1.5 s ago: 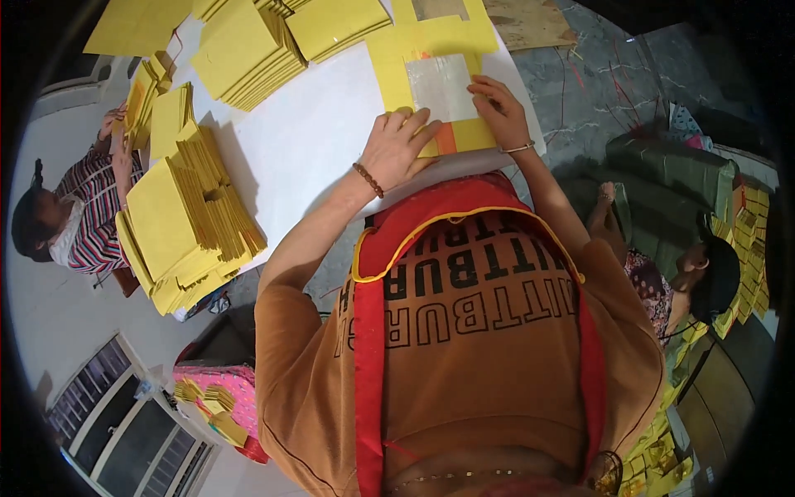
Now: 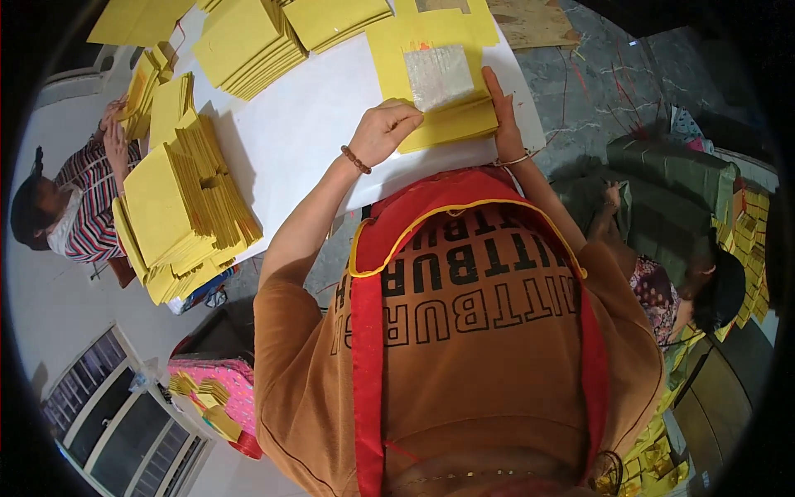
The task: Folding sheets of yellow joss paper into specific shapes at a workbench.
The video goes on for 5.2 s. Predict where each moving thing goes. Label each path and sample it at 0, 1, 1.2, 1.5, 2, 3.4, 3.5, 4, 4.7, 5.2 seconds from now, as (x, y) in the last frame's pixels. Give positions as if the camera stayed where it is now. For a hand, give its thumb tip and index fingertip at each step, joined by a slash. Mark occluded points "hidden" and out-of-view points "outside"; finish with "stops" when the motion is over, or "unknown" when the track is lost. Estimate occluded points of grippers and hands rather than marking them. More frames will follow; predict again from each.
yellow joss paper sheets with silver foil: (450, 121) (445, 101) (450, 110) (452, 107) (445, 92) (445, 94) (445, 94) (446, 95) (450, 97) (448, 102)
left hand: (419, 122)/(418, 120) (412, 117)/(419, 105) (424, 132)/(441, 116) (431, 149)/(444, 118) (421, 119)/(421, 115) (419, 128)/(419, 124) (419, 128)/(419, 124) (420, 131)/(422, 126) (418, 132)/(420, 127) (416, 112)/(421, 90)
right hand: (506, 92)/(485, 70) (520, 99)/(497, 79) (516, 105)/(492, 90) (521, 99)/(486, 82) (528, 91)/(493, 82) (502, 94)/(482, 95) (502, 94)/(482, 95) (503, 92)/(481, 94) (494, 110)/(483, 92) (494, 111)/(485, 91)

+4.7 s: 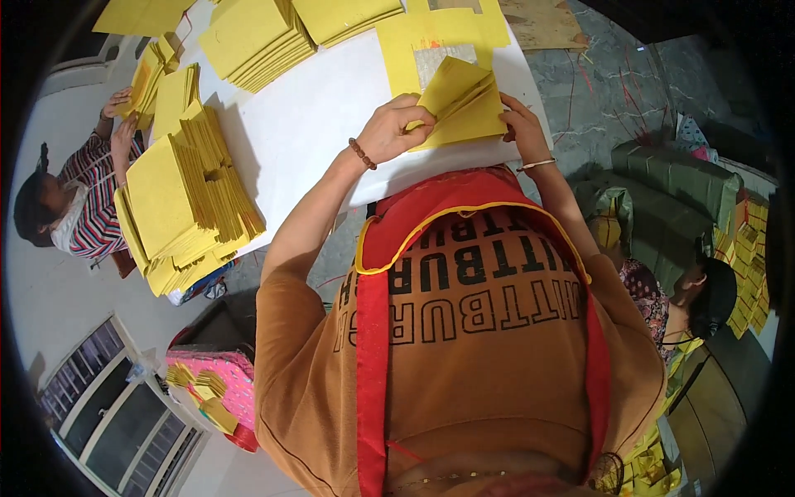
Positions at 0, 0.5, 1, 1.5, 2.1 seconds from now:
left hand: (425, 131)/(427, 126) (424, 111)/(430, 89) (436, 121)/(442, 103) (440, 137)/(455, 107) (431, 129)/(445, 107)
right hand: (502, 111)/(492, 93) (502, 113)/(494, 93) (501, 110)/(492, 87) (509, 100)/(507, 81) (514, 95)/(502, 85)

